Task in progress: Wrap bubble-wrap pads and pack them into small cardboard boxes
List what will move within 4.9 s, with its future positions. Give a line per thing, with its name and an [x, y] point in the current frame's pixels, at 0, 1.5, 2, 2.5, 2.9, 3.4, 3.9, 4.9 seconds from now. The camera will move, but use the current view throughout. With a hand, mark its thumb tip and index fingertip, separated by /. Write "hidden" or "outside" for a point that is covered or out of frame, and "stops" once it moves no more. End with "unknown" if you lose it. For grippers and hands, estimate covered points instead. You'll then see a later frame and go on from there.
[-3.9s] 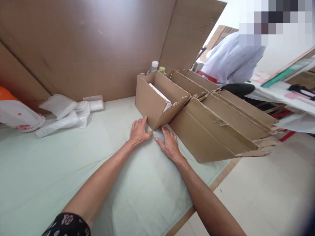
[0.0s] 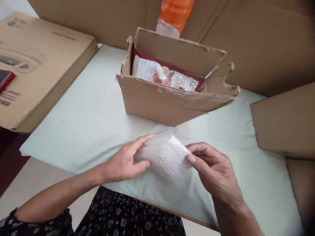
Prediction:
bubble-wrap strip: [165, 156] [145, 150] [147, 146] [159, 173] [154, 163] [152, 148] [149, 150] hidden
left hand: [149, 161]/[151, 133] [129, 146]/[136, 141] [120, 144]/[122, 133] [145, 136]/[149, 125] [131, 184]/[147, 168] [141, 165]/[145, 148] [140, 162]/[143, 149] [141, 110]/[158, 88]
right hand: [184, 153]/[183, 152] [158, 156]/[154, 145] [176, 143]/[176, 135] [165, 205]/[162, 178] [173, 197]/[158, 180] [164, 173]/[158, 168] [158, 174]/[155, 166] unknown

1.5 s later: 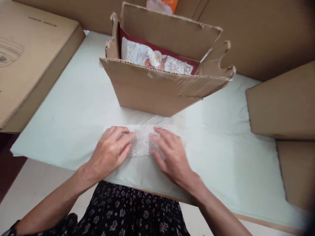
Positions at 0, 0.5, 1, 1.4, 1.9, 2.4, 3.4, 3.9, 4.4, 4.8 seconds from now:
small cardboard box with snack bags: [162, 69] [162, 69] [162, 69] [162, 69] [162, 69] [162, 69] [162, 69] [166, 74] [165, 72] [186, 76]
bubble-wrap strip: [141, 142] [143, 138] [156, 162] [151, 153] [149, 139] [145, 142] hidden [151, 81] [156, 78] [162, 89]
left hand: [125, 138]/[132, 133] [117, 137]/[117, 126] [141, 127]/[144, 116] [129, 175]/[144, 159] [138, 156]/[141, 139] [137, 153]/[140, 141] [132, 99]/[147, 70] [132, 95]/[144, 91] [113, 97]/[96, 66] [148, 94]/[141, 82]
right hand: [155, 146]/[151, 136] [173, 133]/[173, 125] [163, 191]/[160, 167] [170, 184]/[156, 170] [162, 162]/[156, 158] [156, 164]/[152, 156] unknown

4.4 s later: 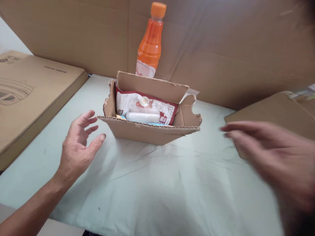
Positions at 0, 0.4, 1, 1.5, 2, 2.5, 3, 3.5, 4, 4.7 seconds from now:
small cardboard box with snack bags: [150, 113] [168, 113] [146, 134] [265, 191] outside [281, 194] stops
bubble-wrap strip: [143, 117] [148, 127] [160, 149] hidden hidden hidden hidden hidden hidden hidden
left hand: [106, 134]/[92, 111] [137, 130]/[131, 118] [115, 164]/[107, 148] [176, 181]/[173, 154] [173, 193]/[175, 184] [166, 196]/[173, 189] [129, 139]/[133, 134] [127, 134]/[132, 132] [126, 133]/[130, 130] [120, 177]/[122, 165]
right hand: [223, 126]/[220, 122] [188, 141]/[190, 132] [185, 195]/[198, 134] [255, 229]/[270, 219] outside [272, 234]/outside [197, 155]/[194, 145] [158, 113]/[158, 106] [151, 129]/[152, 121] [143, 153]/[145, 140]

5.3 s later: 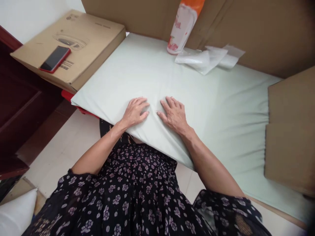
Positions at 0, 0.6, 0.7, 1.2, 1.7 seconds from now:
left hand: [146, 112]/[149, 105] [140, 111]/[145, 104] [139, 109]/[144, 102] [143, 115]/[147, 108] [141, 121]/[150, 110]
right hand: [158, 111]/[160, 101] [157, 112]/[159, 101] [158, 111]/[159, 101] [159, 113]/[160, 103] [168, 138]/[170, 125]

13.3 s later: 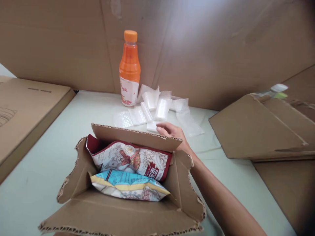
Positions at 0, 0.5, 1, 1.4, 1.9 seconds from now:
small cardboard box with snack bags: hidden hidden [115, 173] [141, 131] [141, 132]
folded bubble-wrap pad: [154, 127] [194, 135] [200, 166] [200, 166] [198, 185]
right hand: [155, 128]/[152, 129] [204, 141]/[202, 147] [165, 199]/[165, 176] [175, 156]/[173, 145] [211, 197]/[202, 191]

